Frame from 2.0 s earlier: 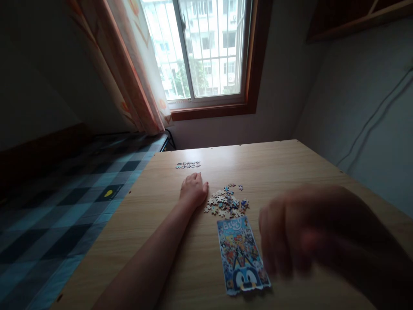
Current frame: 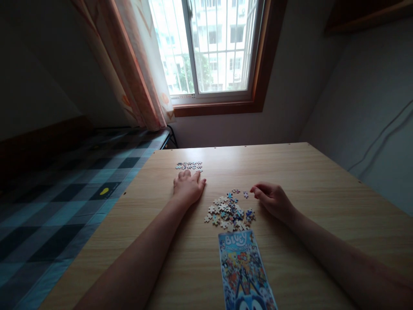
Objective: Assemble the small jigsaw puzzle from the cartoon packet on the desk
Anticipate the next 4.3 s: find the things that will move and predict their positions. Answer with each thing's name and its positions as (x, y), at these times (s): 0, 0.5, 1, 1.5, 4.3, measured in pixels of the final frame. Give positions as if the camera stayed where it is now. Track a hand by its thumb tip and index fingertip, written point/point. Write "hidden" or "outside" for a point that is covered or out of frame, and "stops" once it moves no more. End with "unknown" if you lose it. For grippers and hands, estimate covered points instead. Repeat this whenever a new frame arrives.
right hand: (254, 189)/(251, 195) (253, 189)/(251, 194) (252, 189)/(250, 195) (253, 189)/(250, 195) (272, 161)/(271, 171)

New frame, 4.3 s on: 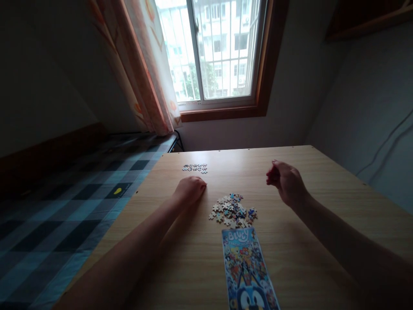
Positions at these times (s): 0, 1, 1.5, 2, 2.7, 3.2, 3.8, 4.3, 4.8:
small bluish jigsaw piece: (204, 172) (204, 172) (204, 172) (204, 172) (204, 172) (204, 172) (191, 174) (181, 175) (183, 175)
right hand: (273, 162)/(271, 171) (252, 172)/(254, 184) (251, 173)/(253, 185) stops

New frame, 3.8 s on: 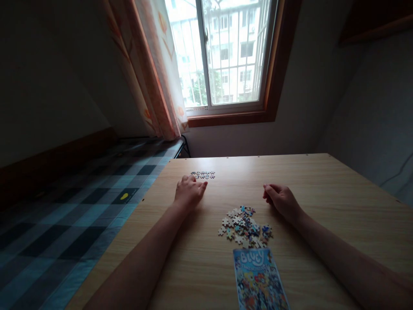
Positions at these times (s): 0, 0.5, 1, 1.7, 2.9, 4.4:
small bluish jigsaw piece: (199, 181) (189, 182) stops
small multicolored jigsaw piece: hidden (204, 189) (204, 189) (204, 189) (203, 189) (196, 182)
left hand: (206, 183)/(202, 189) (186, 183)/(188, 183) (190, 182)/(192, 182) (190, 182)/(193, 181) (198, 197)/(200, 194) (199, 190)/(196, 184)

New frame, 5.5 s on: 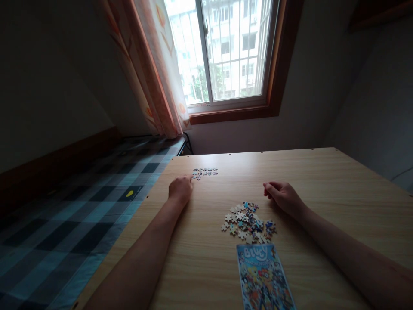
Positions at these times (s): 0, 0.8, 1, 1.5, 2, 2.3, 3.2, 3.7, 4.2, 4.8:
left hand: (191, 180)/(193, 177) (192, 181)/(195, 181) (192, 181)/(194, 179) (192, 181)/(197, 178) (195, 183)/(200, 180) (195, 182)/(199, 180) (194, 181)/(199, 179) (194, 180)/(199, 177) (217, 189)/(219, 186) (230, 203)/(225, 199)
right hand: (263, 184)/(266, 196) (263, 184)/(266, 196) (263, 184)/(266, 196) (263, 184)/(266, 196) (263, 184)/(266, 196) (263, 184)/(266, 196) (263, 184)/(266, 196) (263, 184)/(266, 196) (256, 198)/(252, 194) (258, 197)/(251, 193)

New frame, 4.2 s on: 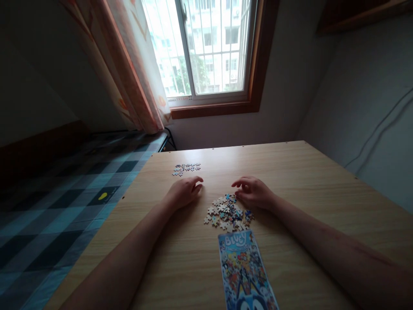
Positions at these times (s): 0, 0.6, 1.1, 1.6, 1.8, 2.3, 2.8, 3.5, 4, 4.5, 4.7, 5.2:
small dark-patterned jigsaw piece: hidden hidden hidden hidden hidden hidden hidden hidden hidden hidden (215, 202) (231, 195)
left hand: (199, 184)/(201, 182) (212, 197)/(207, 194) (214, 201)/(215, 200) (213, 198)/(214, 196) (210, 192)/(214, 193) (214, 197)/(214, 194) (214, 194)/(214, 193) (213, 196)/(215, 196) (213, 199)/(215, 199) (214, 202)/(216, 202) (214, 200)/(217, 200) (231, 200)/(234, 193)
right hand: (237, 191)/(233, 187) (238, 189)/(232, 186) (233, 198)/(225, 196) (232, 200)/(223, 196) (232, 196)/(224, 191) (236, 188)/(229, 184) (236, 205)/(226, 184) (245, 202)/(236, 203) (238, 206)/(234, 204) (237, 191)/(238, 193) (236, 190)/(239, 193) (236, 196)/(236, 197)

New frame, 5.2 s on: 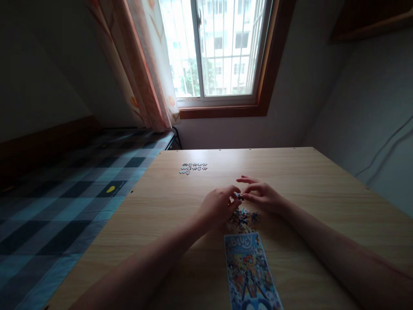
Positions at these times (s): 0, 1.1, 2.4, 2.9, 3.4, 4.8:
small dark-patterned jigsaw piece: (237, 196) (202, 181) hidden hidden (195, 175) (192, 172)
left hand: (238, 201)/(240, 195) (198, 179)/(200, 178) (205, 182)/(204, 176) (202, 185)/(200, 180) (202, 185)/(195, 177) (201, 182)/(191, 173)

